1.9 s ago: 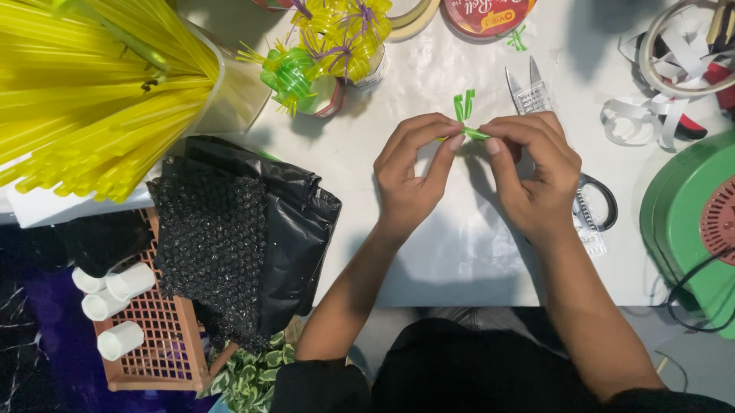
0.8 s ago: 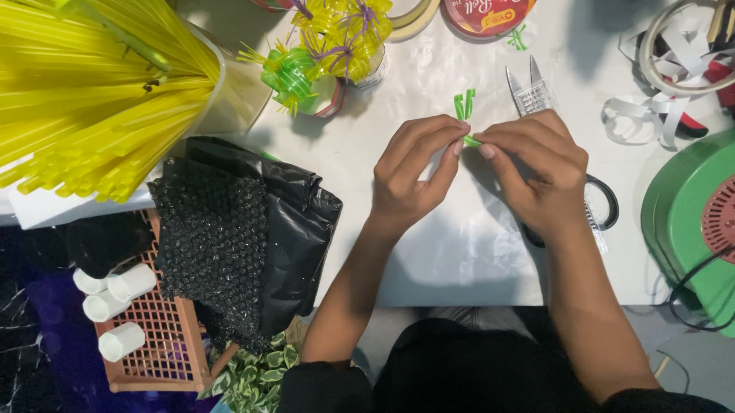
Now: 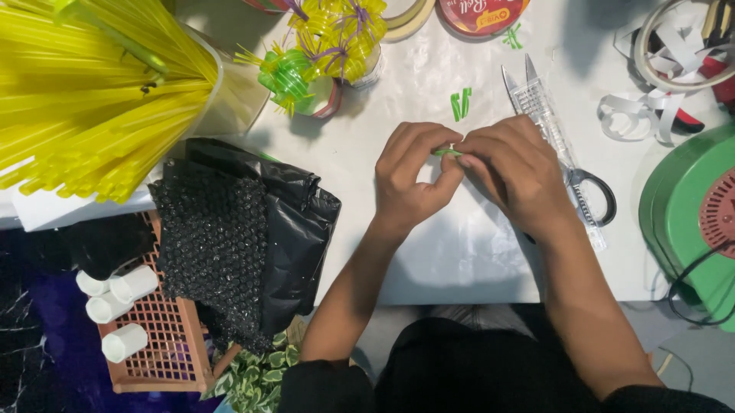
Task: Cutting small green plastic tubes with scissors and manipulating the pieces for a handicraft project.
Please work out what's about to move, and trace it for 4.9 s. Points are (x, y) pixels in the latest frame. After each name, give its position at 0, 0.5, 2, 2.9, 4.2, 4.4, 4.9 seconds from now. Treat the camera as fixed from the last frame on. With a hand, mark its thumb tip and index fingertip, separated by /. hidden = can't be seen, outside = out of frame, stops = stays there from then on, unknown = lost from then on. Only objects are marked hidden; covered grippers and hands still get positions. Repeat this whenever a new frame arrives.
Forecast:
short fringed green straw piece: (448, 153) (458, 153) (476, 142) (478, 160) (494, 173) (497, 171) (499, 177)
clear plastic ruler: (563, 164) (563, 164) (563, 164) (563, 164) (536, 194) (535, 191) (533, 199)
left hand: (447, 148)/(461, 138) (451, 150)/(467, 139) (474, 150)/(475, 144) (464, 156)/(477, 160) (477, 169)/(484, 173) (480, 169)/(486, 172) (490, 180)/(497, 183)
right hand: (461, 152)/(458, 151) (466, 150)/(465, 145) (490, 142)/(484, 148) (505, 150)/(496, 153) (521, 164)/(525, 121) (508, 173)/(519, 128) (503, 181)/(512, 164)

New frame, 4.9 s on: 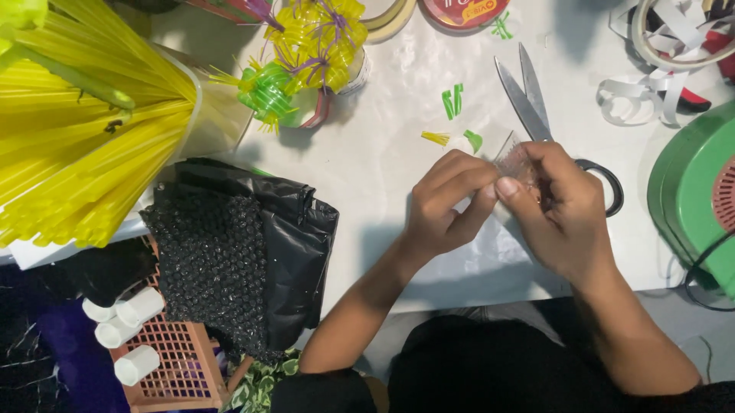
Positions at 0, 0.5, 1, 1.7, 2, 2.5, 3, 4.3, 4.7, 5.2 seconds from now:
short fringed green straw piece: (500, 178) (503, 183) (505, 187) (510, 198) (512, 204) (511, 199) (510, 202) (523, 192) (518, 197) (511, 203)
clear plastic ruler: (537, 201) (528, 202) (528, 208) (529, 219) (534, 228) (531, 223) (529, 243) (531, 229) (539, 232) (535, 241)
left hand: (491, 184)/(498, 185) (491, 186)/(496, 185) (493, 193)/(502, 187) (497, 204)/(505, 199) (506, 208)/(508, 200) (505, 207)/(506, 200) (504, 205)/(510, 206) (499, 193)/(505, 196) (498, 199)/(506, 199) (501, 202)/(508, 204)
right hand: (504, 181)/(513, 162) (512, 179)/(511, 167) (517, 172)/(509, 183) (509, 184)/(513, 198) (519, 175)/(522, 202) (524, 175)/(517, 203) (516, 181)/(516, 217) (510, 192)/(520, 206) (509, 191)/(520, 212) (513, 182)/(524, 213)

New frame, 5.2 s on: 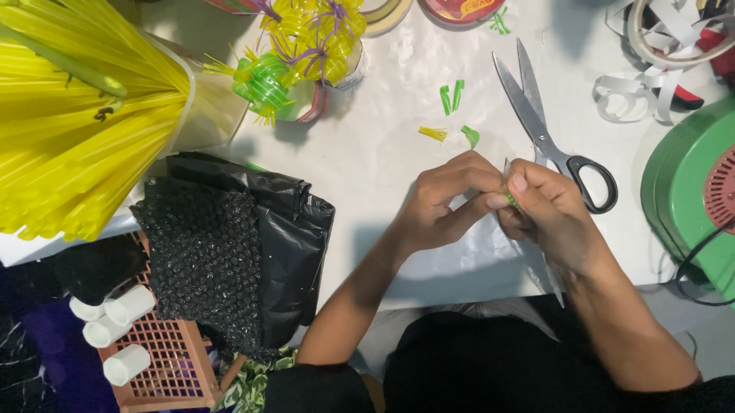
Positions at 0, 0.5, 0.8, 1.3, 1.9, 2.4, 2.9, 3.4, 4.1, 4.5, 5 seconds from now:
clear plastic ruler: (533, 235) (535, 250) (539, 247) (534, 223) (532, 246) (552, 228) (536, 233) (539, 252) (537, 244) (540, 253) (545, 227)
right hand: (511, 176)/(522, 207) (517, 176)/(502, 220) (545, 165)/(518, 215) (502, 185)/(522, 191) (528, 177)/(498, 219) (551, 167)/(530, 199) (508, 182)/(519, 212) (525, 164)/(499, 226) (524, 168)/(500, 229) (532, 169)/(525, 232) (536, 184)/(524, 207)

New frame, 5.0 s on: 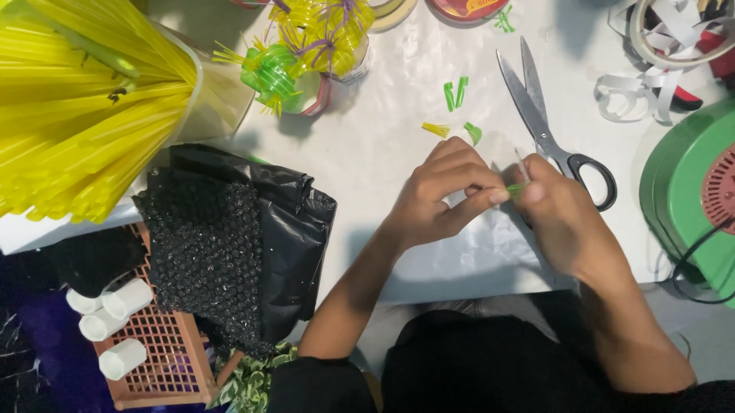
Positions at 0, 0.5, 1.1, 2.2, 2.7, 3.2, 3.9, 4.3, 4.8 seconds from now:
short fringed green straw piece: (513, 189) (515, 192) (516, 196) hidden (517, 190) (515, 191) (512, 192) (514, 184) (514, 133)
clear plastic ruler: (544, 223) (540, 235) (537, 237) (533, 234) (534, 252) (532, 229) (549, 249) (572, 216) (585, 165)
left hand: (503, 193)/(498, 200) (503, 193)/(503, 200) (501, 196)/(506, 195) (503, 196)/(511, 193) (505, 199)/(518, 197) (500, 197)/(500, 201) (496, 197)/(504, 197) (497, 190)/(501, 181) (428, 135)/(444, 121)
right hand: (537, 179)/(524, 203) (515, 174)/(519, 213) (545, 170)/(510, 210) (510, 179)/(490, 210) (544, 165)/(493, 223) (517, 185)/(522, 215) (568, 153)/(505, 211) (515, 192)/(509, 183) (529, 132)/(528, 138)

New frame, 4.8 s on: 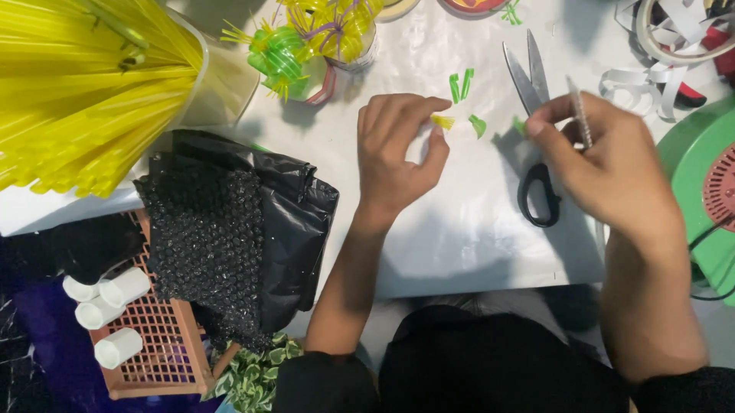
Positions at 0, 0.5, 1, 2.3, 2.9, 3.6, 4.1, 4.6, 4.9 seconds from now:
short fringed green straw piece: (520, 126) (500, 124) (490, 117) stops
clear plastic ruler: (590, 161) (572, 157) (562, 148) (603, 165) (586, 167) (601, 195) (570, 208) (599, 193) (600, 195)
short fringed green straw piece: (467, 84) (467, 84) (467, 84) (471, 77) (515, 137) (519, 167) (512, 164) (527, 175) (536, 170)
left hand: (434, 127)/(451, 112) (474, 121)/(483, 109) (435, 114)/(446, 94) (447, 94)/(469, 88) (502, 144)/(509, 131) (526, 176)/(530, 160) (506, 160)/(523, 169) (520, 185)/(538, 185) (523, 175)/(535, 171)
right hand: (535, 127)/(534, 132) (518, 116)/(513, 106) (515, 111)/(506, 107) (548, 147)/(553, 127) (532, 145)/(533, 139) (541, 168)/(541, 170) (521, 179)/(524, 186) (526, 183)/(543, 184) (547, 171)/(546, 173)

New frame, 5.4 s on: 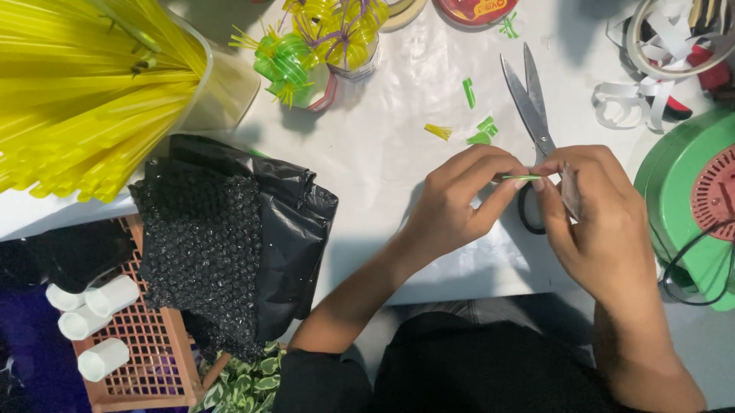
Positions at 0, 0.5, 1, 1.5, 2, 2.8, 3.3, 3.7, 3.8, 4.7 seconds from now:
clear plastic ruler: (573, 198) (589, 200) (558, 220) (543, 197) (532, 205) (549, 218) (542, 235) (547, 245) (546, 246) (538, 222)
short fringed green straw piece: (525, 178) (535, 188) (527, 183) (524, 185) (522, 183) (536, 189) (532, 200) (532, 209) (529, 206) (525, 197)
left hand: (517, 178)/(521, 175) (523, 185)/(527, 187) (516, 177)/(515, 188) (509, 182)/(515, 181) (511, 186)/(519, 184) (527, 197)/(531, 190) (524, 204)/(527, 205) (519, 205)/(522, 204) stops
right hand: (547, 180)/(548, 170) (543, 192)/(544, 193) (546, 175)/(544, 129) (560, 172)/(545, 122) (538, 176)/(523, 145) (554, 171)/(543, 176) (543, 175)/(530, 193) (535, 191)/(524, 209) (535, 194)/(521, 212) (536, 178)/(529, 197)

